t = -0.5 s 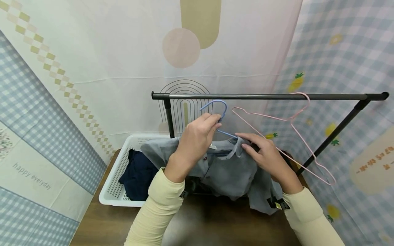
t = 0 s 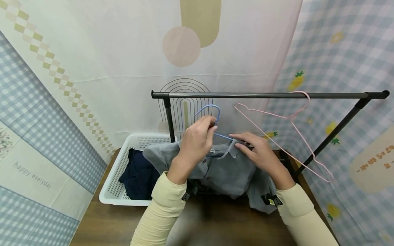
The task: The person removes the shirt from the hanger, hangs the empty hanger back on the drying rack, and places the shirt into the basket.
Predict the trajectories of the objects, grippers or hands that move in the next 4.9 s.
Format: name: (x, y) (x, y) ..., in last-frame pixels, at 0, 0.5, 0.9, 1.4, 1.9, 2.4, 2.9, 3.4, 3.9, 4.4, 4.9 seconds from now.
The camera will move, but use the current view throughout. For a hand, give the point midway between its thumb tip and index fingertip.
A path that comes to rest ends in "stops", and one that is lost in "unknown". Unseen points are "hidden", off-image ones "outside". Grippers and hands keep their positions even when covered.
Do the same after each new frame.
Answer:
gray shirt: (223, 171) (223, 173) (223, 173) (226, 175) (225, 175) (230, 176) (230, 175) (230, 174) (229, 174) stops
blue hanger: (209, 143) (209, 147) (209, 148) (209, 149) (207, 149) (206, 149) (207, 149) (204, 149) (206, 146) (213, 149) (214, 150)
left hand: (218, 125) (220, 129) (219, 129) (216, 130) (214, 131) (213, 130) (211, 131) (210, 130) (208, 129) (217, 131) (220, 132)
right hand: (234, 141) (236, 145) (239, 147) (244, 151) (250, 154) (259, 155) (269, 156) (272, 158) (270, 161) (268, 162) (267, 156)

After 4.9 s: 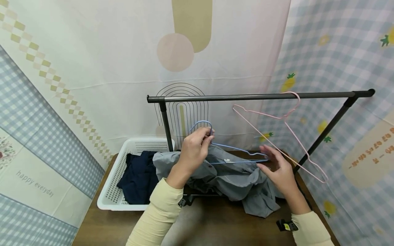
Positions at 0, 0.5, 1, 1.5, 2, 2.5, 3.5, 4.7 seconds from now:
blue hanger: (210, 151) (211, 152) (212, 153) (215, 154) (219, 152) (223, 150) (246, 147) (269, 126)
left hand: (215, 134) (218, 135) (221, 135) (223, 135) (219, 140) (213, 145) (192, 136) (223, 168)
right hand: (262, 156) (244, 155) (238, 161) (239, 162) (244, 164) (251, 163) (275, 166) (289, 153)

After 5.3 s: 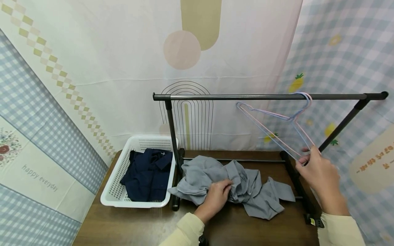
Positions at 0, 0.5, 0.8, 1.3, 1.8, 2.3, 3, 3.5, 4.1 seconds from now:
gray shirt: (229, 183) (229, 184) (229, 185) (229, 186) (228, 189) (227, 190) (227, 190) (227, 189) (224, 190)
blue hanger: (288, 128) (303, 128) (307, 128) (307, 131) stops
pink hanger: (289, 130) (304, 129) (310, 129) stops
left hand: (234, 184) (239, 198) (238, 194) (210, 171) (212, 176) unknown
right hand: (304, 157) (317, 159) (320, 160) (320, 160) (273, 172) (271, 178) (272, 185) (274, 173) (250, 162)

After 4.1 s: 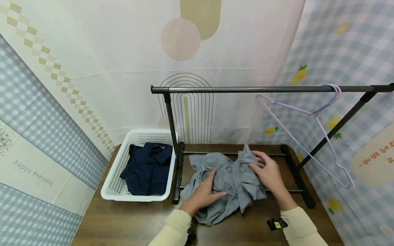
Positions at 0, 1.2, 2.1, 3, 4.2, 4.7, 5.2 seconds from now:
gray shirt: (225, 184) (219, 185) (217, 186) (218, 186) (215, 187) stops
right hand: (251, 157) (233, 173) (224, 179) (226, 179) (221, 179) stops

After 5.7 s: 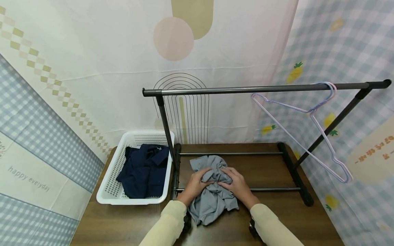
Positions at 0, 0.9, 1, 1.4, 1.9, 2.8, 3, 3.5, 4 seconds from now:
gray shirt: (212, 187) (215, 177) (215, 176) (215, 172) (214, 171) (196, 174) (187, 178) (170, 187) (157, 188)
left hand: (215, 175) (217, 163) (217, 162) (217, 157) (218, 155) (199, 156) (190, 159) (176, 166) (159, 164)
right hand: (221, 176) (226, 163) (226, 163) (227, 158) (228, 155) (210, 156) (201, 158) (183, 164) (169, 162)

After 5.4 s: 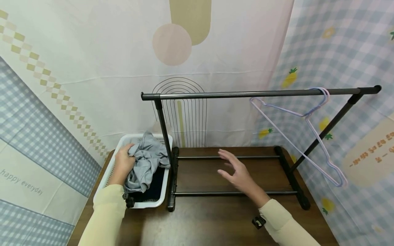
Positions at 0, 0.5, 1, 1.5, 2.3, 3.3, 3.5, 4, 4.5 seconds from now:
left hand: (135, 151) (135, 160) (145, 147) (162, 154) (163, 158) (150, 159) (146, 165) (147, 167) (147, 170)
right hand: (219, 161) (234, 161) (238, 162) (238, 162) (244, 161) (246, 168) stops

